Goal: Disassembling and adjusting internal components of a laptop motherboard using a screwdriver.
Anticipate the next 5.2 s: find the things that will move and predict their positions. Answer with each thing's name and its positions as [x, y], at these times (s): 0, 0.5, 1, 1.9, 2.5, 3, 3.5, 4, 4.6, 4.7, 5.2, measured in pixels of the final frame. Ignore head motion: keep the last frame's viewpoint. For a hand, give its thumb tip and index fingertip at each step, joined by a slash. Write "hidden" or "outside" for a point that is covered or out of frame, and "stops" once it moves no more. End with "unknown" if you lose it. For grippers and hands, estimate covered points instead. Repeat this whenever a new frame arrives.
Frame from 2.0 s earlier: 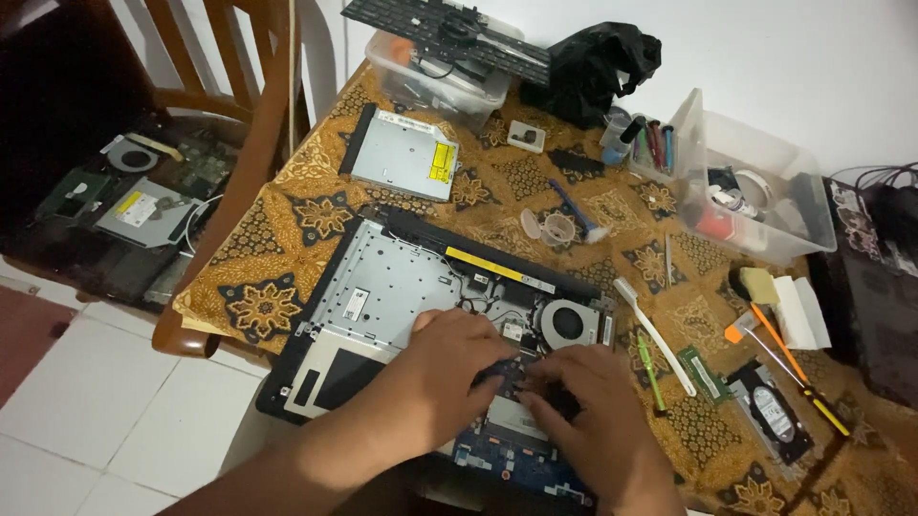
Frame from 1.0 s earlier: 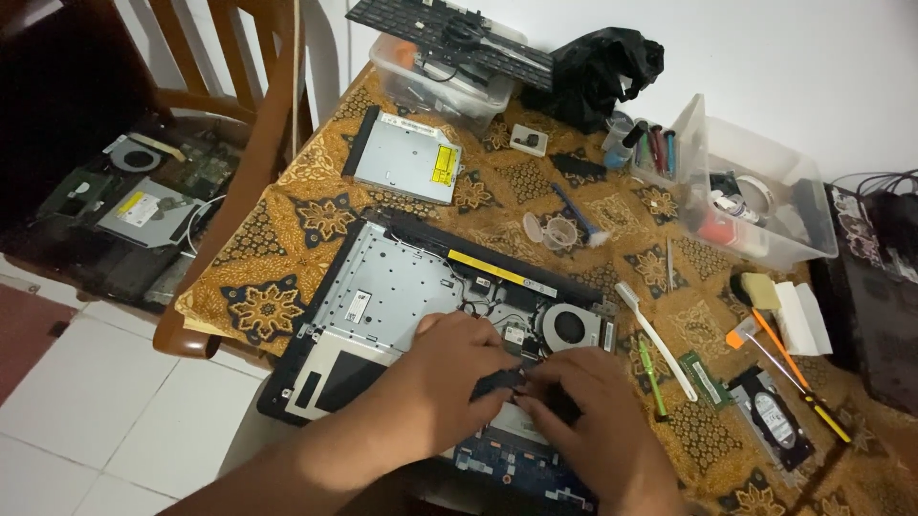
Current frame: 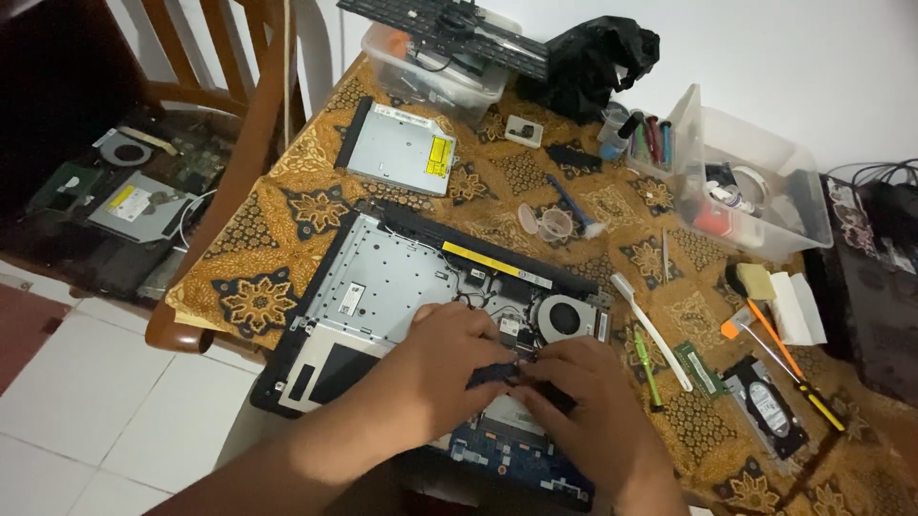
green precision screwdriver: [647, 367] [647, 367] [647, 367] [647, 367] [647, 367] [647, 367] [647, 367] [647, 367] [725, 401] [733, 393] [636, 356]
left hand: [504, 387]/[517, 371] [510, 387]/[517, 373] [508, 383]/[506, 378] [487, 383]/[491, 397] [485, 374]/[496, 396] [493, 370]/[496, 399] [507, 382]/[500, 382] [509, 382]/[496, 387] [504, 379]/[498, 385] [489, 373]/[496, 389] [502, 375]/[497, 388]
right hand: [514, 393]/[519, 374] [562, 397]/[560, 372] [545, 403]/[549, 384] [616, 376]/[596, 357] [618, 358]/[605, 330] [548, 403]/[552, 371] [543, 401]/[547, 377] [584, 399]/[586, 395] [769, 403]/[766, 403] [763, 394]/[774, 399] [617, 359]/[663, 340]

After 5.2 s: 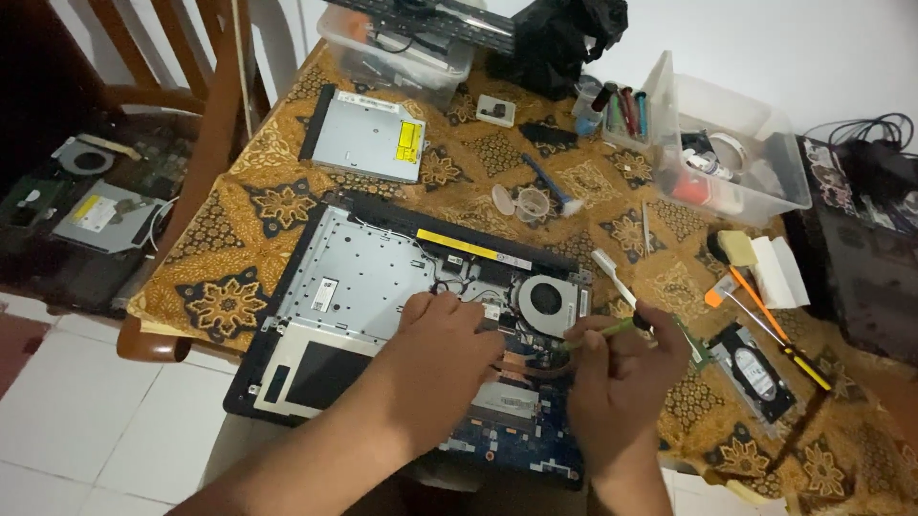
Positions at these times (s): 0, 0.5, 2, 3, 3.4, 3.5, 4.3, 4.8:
green precision screwdriver: [614, 330] [598, 328] [553, 340] [553, 333] [553, 330] [554, 330] [580, 335] [592, 334]
left hand: [482, 359]/[479, 373] [484, 363]/[482, 367] [503, 402]/[497, 397] [497, 380]/[499, 388] [503, 379]/[496, 389] [502, 382]/[497, 392] [492, 373]/[493, 391] [499, 373]/[496, 391]
right hand: [596, 334]/[641, 312] [584, 334]/[607, 322] [651, 350]/[584, 341] [619, 354]/[563, 340] [587, 336]/[554, 318] [582, 345]/[551, 313] [563, 341]/[574, 320] [572, 331]/[577, 342]

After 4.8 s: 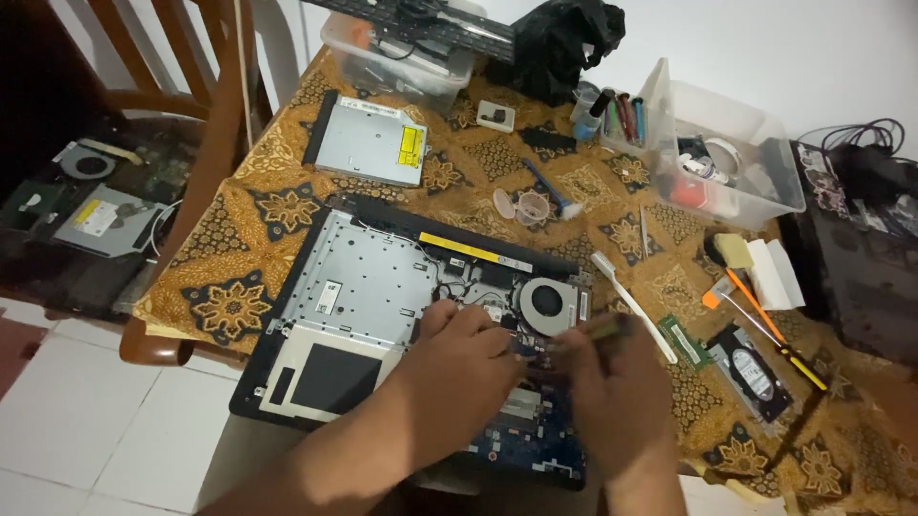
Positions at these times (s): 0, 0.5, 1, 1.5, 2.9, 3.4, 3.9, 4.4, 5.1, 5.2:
green precision screwdriver: [595, 333] [594, 355] [612, 371] hidden hidden [561, 325] [536, 339] [525, 327] [551, 323] [559, 336]
left hand: [503, 372]/[500, 391] [497, 371]/[502, 390] [499, 368]/[504, 388] [495, 370]/[512, 384] [501, 445]/[485, 433] [498, 451]/[489, 409] [499, 443]/[486, 405] [500, 441]/[498, 398] [486, 424]/[473, 404] [485, 419]/[466, 406]
right hand: [575, 331]/[579, 342] [582, 345]/[563, 363] [564, 375]/[570, 361] [627, 382]/[619, 388] [570, 371]/[580, 341] [555, 326]/[581, 303] [554, 348]/[519, 334] [561, 327]/[566, 338] [529, 324]/[538, 331] [543, 332]/[539, 342]

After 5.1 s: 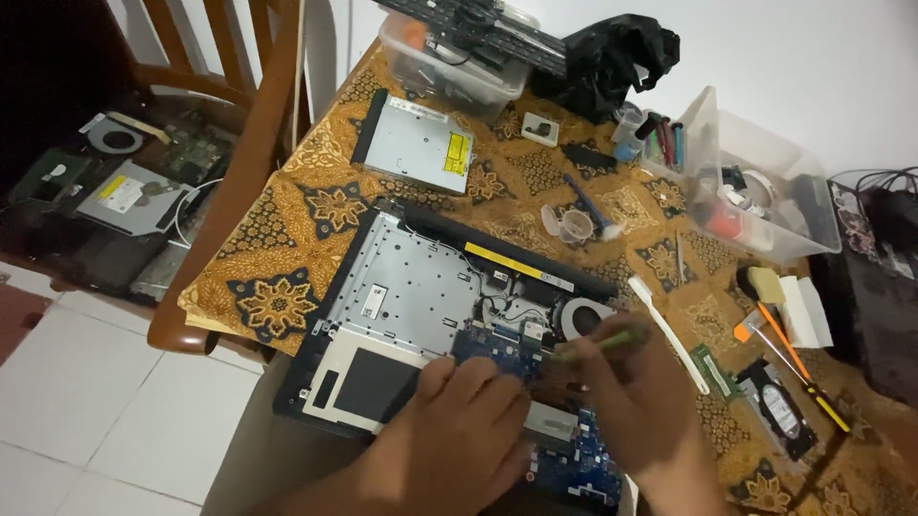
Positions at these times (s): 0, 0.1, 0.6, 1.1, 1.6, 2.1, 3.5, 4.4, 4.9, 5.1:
green precision screwdriver: [600, 345] [608, 359] [596, 368] [595, 371] [595, 379] [592, 388] [597, 380] [595, 388] [599, 398] [597, 385]
left hand: [531, 443]/[517, 421] [530, 438]/[510, 422] [528, 442]/[513, 420] [525, 437]/[511, 422] [528, 436]/[511, 422] [526, 435]/[520, 417] [559, 392]/[533, 414] [574, 399]/[557, 412] [557, 401]/[534, 424] [565, 395]/[523, 414]
right hand: [578, 344]/[584, 351] [592, 354]/[585, 363] [582, 373]/[577, 368] [586, 375]/[582, 372] [582, 382]/[565, 380] [574, 387]/[550, 384] [562, 391]/[559, 365] [574, 396]/[562, 384] [573, 396]/[564, 377] [568, 379]/[569, 394]

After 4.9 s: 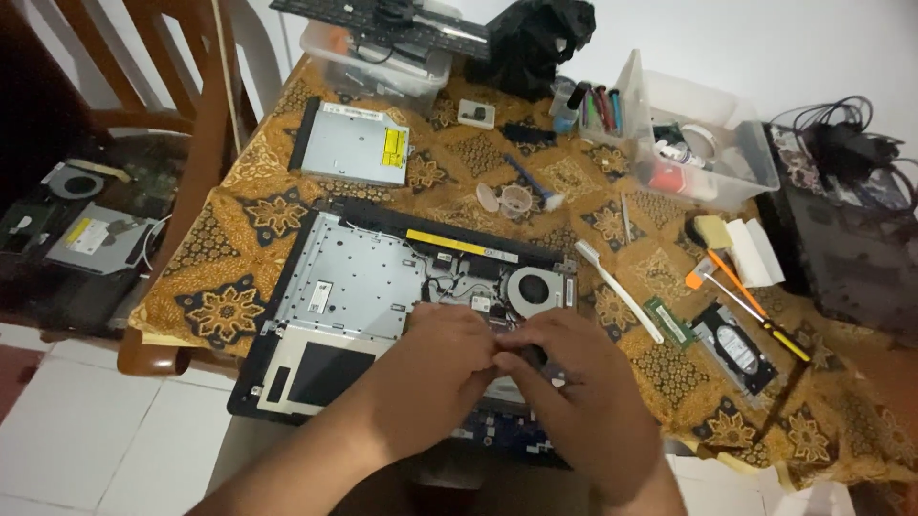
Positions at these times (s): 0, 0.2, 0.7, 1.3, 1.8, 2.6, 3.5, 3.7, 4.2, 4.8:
green precision screwdriver: [528, 354] [528, 344] [522, 337] [517, 341] [602, 380] [596, 386] [587, 373] [588, 391] [575, 298] [616, 307]
left hand: [497, 365]/[477, 390] [503, 359]/[465, 382] [482, 351]/[464, 379] [478, 347]/[498, 370] [454, 404]/[456, 387] [450, 398]/[456, 380] [475, 397]/[480, 376] [470, 401]/[481, 374] [474, 399]/[482, 370] [472, 396]/[480, 367]
right hand: [503, 355]/[496, 340] [498, 341]/[507, 357] [494, 341]/[526, 370] [511, 351]/[500, 345] [607, 382]/[597, 379] [602, 387]/[595, 385] [586, 371]/[578, 373] [576, 383]/[559, 386] [574, 303]/[569, 297] [587, 307]/[576, 303]

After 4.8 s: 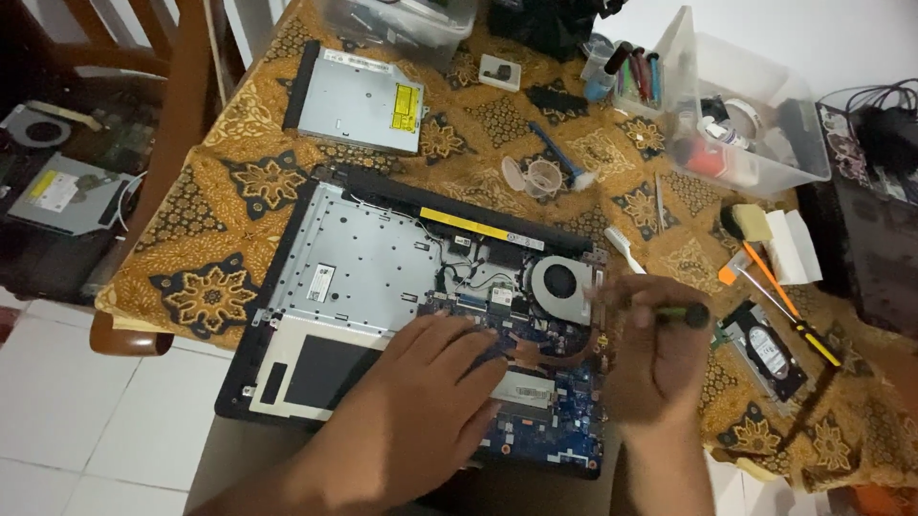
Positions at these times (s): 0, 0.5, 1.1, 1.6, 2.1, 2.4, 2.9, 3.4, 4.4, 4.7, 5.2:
green precision screwdriver: [668, 314] [566, 300] [553, 307] [544, 323] [546, 325] [547, 324] [664, 328] [726, 323] [545, 367] [541, 374] [535, 379]
green RAM module: [716, 335] [716, 335] [716, 335] [716, 335] [716, 335] [716, 335] [701, 323] [689, 312] [513, 386] stops
left hand: [493, 403]/[503, 371] [494, 408]/[502, 370] [495, 410]/[503, 367] [496, 409]/[498, 372] [495, 411]/[503, 367] [493, 410]/[503, 367] [495, 415]/[506, 368] [494, 412]/[505, 372] [473, 416]/[478, 369] stops
right hand: [632, 310]/[620, 305] [536, 313]/[546, 308] [541, 312]/[556, 345] [552, 330]/[527, 312] [553, 334]/[531, 323] [551, 332]/[525, 315] [642, 323]/[635, 295] [700, 327]/[710, 318] [546, 370]/[514, 357] [547, 379]/[520, 363] [543, 392]/[521, 374]

